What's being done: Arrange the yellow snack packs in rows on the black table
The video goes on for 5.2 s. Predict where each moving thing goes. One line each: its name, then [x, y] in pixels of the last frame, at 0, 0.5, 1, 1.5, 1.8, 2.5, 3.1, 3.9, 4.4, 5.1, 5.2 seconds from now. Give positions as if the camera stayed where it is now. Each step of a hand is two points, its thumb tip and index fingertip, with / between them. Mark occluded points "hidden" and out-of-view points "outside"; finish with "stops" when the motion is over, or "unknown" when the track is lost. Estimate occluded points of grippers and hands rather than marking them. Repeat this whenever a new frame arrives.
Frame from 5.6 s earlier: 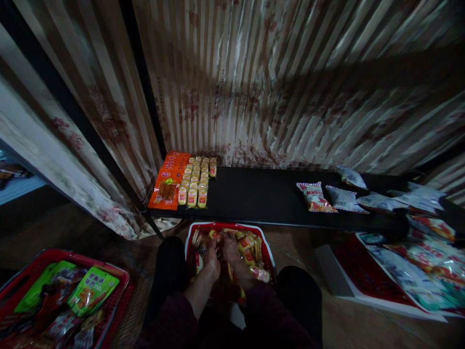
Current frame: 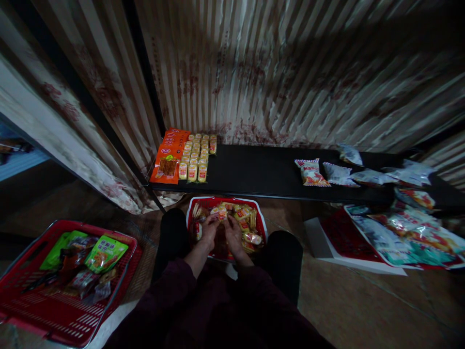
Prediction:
yellow snack pack with red label: [220, 213] [224, 211] [223, 206] [225, 198] [225, 194] [224, 180] [221, 173] [220, 165] [219, 159] [217, 155] [217, 155]
left hand: [220, 221]/[218, 216] [221, 219]/[220, 211] [220, 214]/[220, 205] [221, 208]/[222, 200] [221, 203]/[222, 196] [218, 190]/[221, 184] [217, 184]/[219, 175] [217, 175]/[219, 169] [219, 167]/[220, 164] [220, 162]/[221, 159] [220, 162]/[221, 159]
right hand: [226, 219]/[227, 215] [226, 217]/[226, 212] [225, 215]/[225, 206] [226, 207]/[227, 197] [227, 202]/[227, 193] [226, 188]/[227, 184] [225, 180]/[224, 176] [222, 172]/[222, 169] [222, 168]/[221, 165] [220, 164]/[222, 158] [220, 163]/[221, 158]

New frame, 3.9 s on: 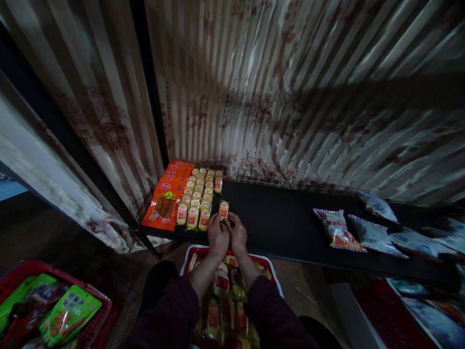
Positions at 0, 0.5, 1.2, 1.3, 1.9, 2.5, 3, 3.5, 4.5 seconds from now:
yellow snack pack with red label: [224, 210] [223, 202] [222, 195] [221, 195] [219, 191] stops
left hand: [220, 224]/[222, 215] [223, 214]/[224, 208] [225, 207]/[225, 201] [224, 206]/[225, 202] [223, 203]/[224, 197] stops
right hand: [226, 220]/[227, 214] [226, 213]/[225, 208] [224, 206]/[226, 200] [224, 206]/[226, 199] [222, 201]/[222, 196] [222, 200]/[222, 194] stops

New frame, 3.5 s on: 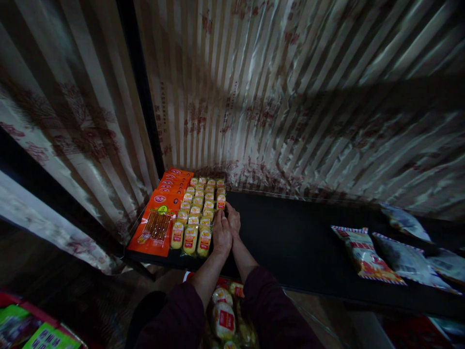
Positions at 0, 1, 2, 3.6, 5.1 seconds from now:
left hand: [224, 217]/[224, 209] [226, 220]/[224, 211] [230, 257]/[231, 245] [226, 308]/[231, 294] [221, 335]/[224, 328]
right hand: [224, 213]/[224, 203] [226, 216]/[225, 205] [230, 251]/[224, 236] [224, 296]/[215, 280] outside/[230, 332]

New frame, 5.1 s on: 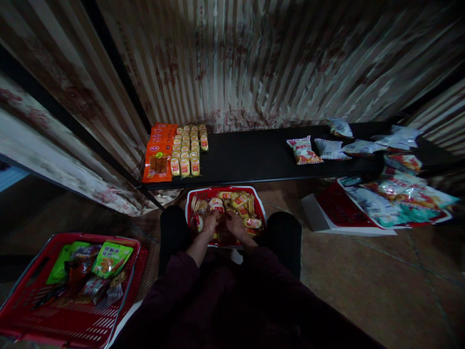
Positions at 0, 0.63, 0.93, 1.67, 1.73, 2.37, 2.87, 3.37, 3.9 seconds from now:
yellow snack pack with red label: hidden hidden hidden [224, 211] [223, 210] [219, 206] stops
right hand: [228, 219]/[224, 213] [225, 215]/[224, 207] [224, 215]/[223, 208] [226, 211]/[226, 204] [226, 210]/[226, 204] [223, 209]/[223, 201] [223, 210]/[223, 203] [221, 210]/[221, 201] [221, 208]/[221, 198]

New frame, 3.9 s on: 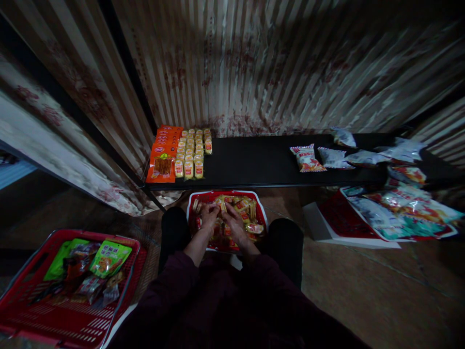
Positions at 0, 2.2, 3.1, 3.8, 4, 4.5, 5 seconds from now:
yellow snack pack with red label: [222, 206] [216, 207] [220, 205] [224, 207] [224, 206] [225, 202] [224, 195]
left hand: [219, 208]/[217, 207] [214, 209]/[214, 207] [220, 209]/[217, 208] [221, 212]/[218, 208] [222, 211]/[218, 208] [222, 208]/[219, 205] [222, 201]/[219, 198]
right hand: [223, 212]/[224, 202] [224, 210]/[223, 204] [220, 211]/[221, 205] [227, 212]/[226, 205] [227, 212]/[226, 204] [226, 209]/[226, 201] [226, 203]/[227, 196]

